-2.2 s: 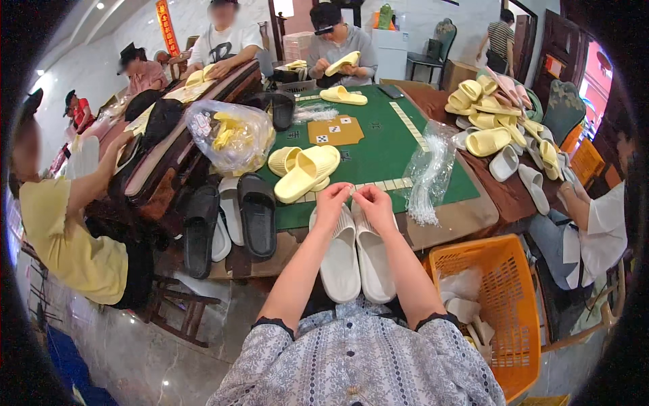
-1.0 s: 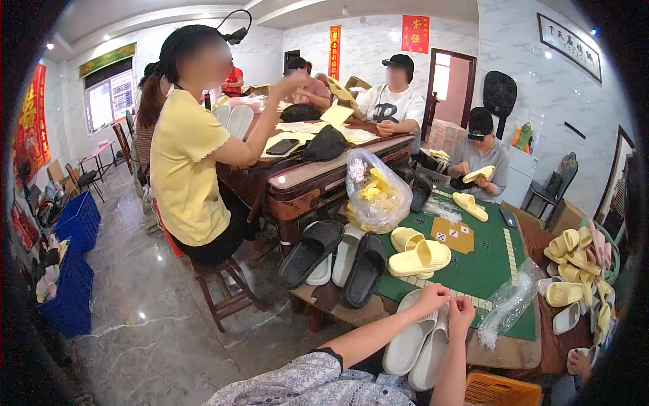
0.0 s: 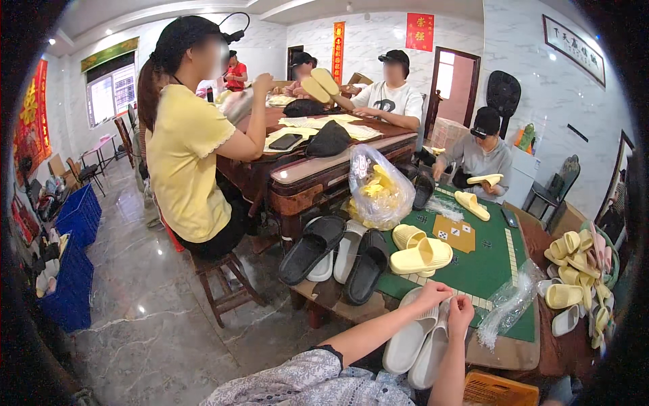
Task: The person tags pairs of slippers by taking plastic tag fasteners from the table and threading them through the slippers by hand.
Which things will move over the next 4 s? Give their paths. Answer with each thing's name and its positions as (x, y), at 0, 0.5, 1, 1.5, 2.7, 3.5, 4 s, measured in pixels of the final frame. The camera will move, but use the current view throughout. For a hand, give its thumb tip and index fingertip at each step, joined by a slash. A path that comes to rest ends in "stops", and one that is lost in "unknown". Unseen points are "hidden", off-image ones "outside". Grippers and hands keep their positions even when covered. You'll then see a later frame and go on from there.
pair of white slippers: (419, 341) (419, 341) (419, 341) (419, 341) (395, 270) (354, 225) (358, 232)
left hand: (451, 293)/(451, 292) (447, 292)/(447, 293) (449, 292)/(450, 291) (449, 307)/(452, 300) (386, 265)/(390, 243) (356, 228)/(356, 199) (388, 320)/(400, 310)
right hand: (455, 298)/(454, 300) (451, 298)/(451, 300) (454, 298)/(454, 300) (461, 297)/(459, 299) (452, 304)/(451, 305) (447, 306)/(446, 308) (467, 353)/(470, 351)

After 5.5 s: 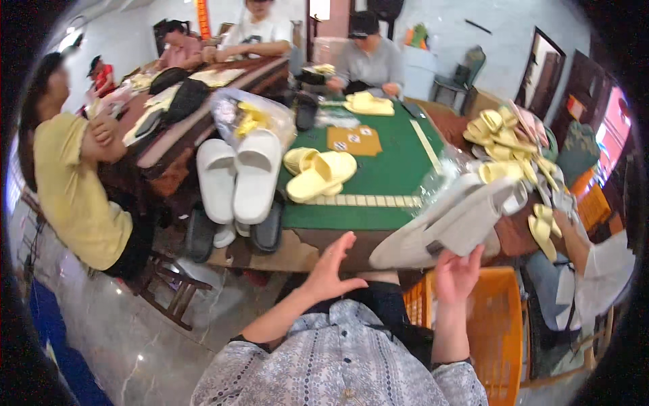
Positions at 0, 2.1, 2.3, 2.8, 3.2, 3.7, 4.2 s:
pair of white slippers: (451, 221) (357, 247) stops
left hand: (364, 281)/(350, 233) (359, 237)/(350, 212) stops
right hand: (483, 247)/(474, 231) (377, 214)/(373, 220) (379, 211)/(375, 219) (382, 211)/(377, 220) (386, 212)/(383, 218) (386, 221)/(383, 223) (449, 227)/(450, 221)

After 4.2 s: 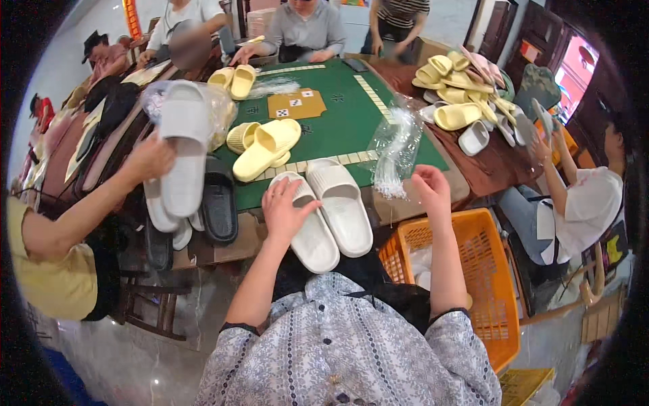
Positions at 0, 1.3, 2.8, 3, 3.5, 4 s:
thin plastic tag fastener: (408, 181) (308, 244) (295, 175) (296, 172) (299, 168) (342, 170)
left hand: (319, 204)/(298, 182) (300, 237)/(308, 234) (293, 172)/(291, 175) (294, 172)/(292, 175) (298, 170)/(295, 171) (337, 170)/(336, 174)
right hand: (410, 179)/(410, 173) (315, 258)/(317, 253) (351, 224)/(355, 222) (411, 217)/(412, 218) (396, 187)/(396, 191) (347, 200)/(348, 203)

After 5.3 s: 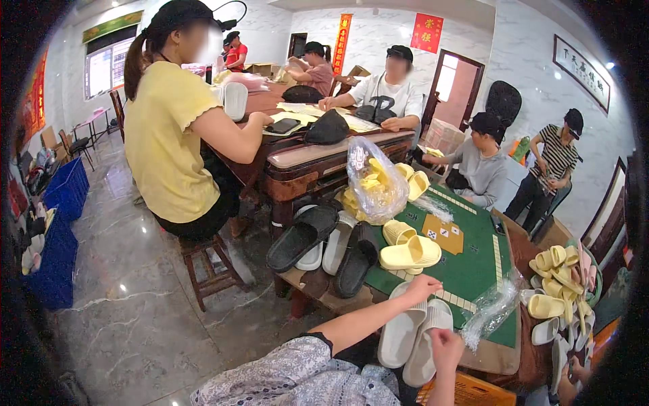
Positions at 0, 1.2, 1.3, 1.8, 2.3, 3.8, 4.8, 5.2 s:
thin plastic tag fastener: (437, 302) (438, 285) (439, 285) (436, 285) (436, 286) (437, 289) (436, 290) hidden
left hand: (441, 286)/(439, 285) (434, 278)/(435, 277) (434, 279)/(435, 280) (435, 278)/(436, 277) (436, 280)/(437, 279) (435, 285)/(435, 286) (435, 292)/(434, 285) (423, 336)/(425, 299)
right hand: (435, 333)/(437, 334) (440, 291)/(438, 291) (439, 291)/(438, 291) (439, 291)/(437, 291) (437, 292)/(436, 293) (437, 294)/(436, 295) (438, 294)/(437, 295) (455, 293)/(452, 293)

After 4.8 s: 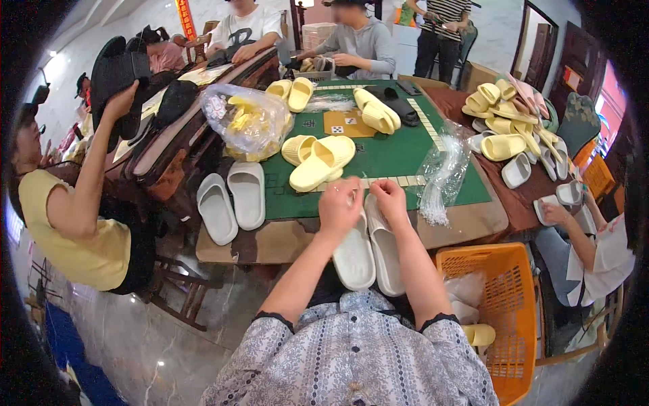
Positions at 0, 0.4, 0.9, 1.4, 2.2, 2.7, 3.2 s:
pair of white slippers: (369, 249) (366, 241) (293, 214) (239, 199) (214, 205) (67, 248) (67, 248)
left hand: (362, 189)/(357, 182) (382, 237)/(358, 199) (285, 210)/(286, 182) (249, 195)/(228, 163) (323, 210)/(308, 33) unknown
right hand: (373, 185)/(373, 186) (390, 175)/(387, 178) (381, 206)/(380, 208) (369, 214)/(371, 215) stops

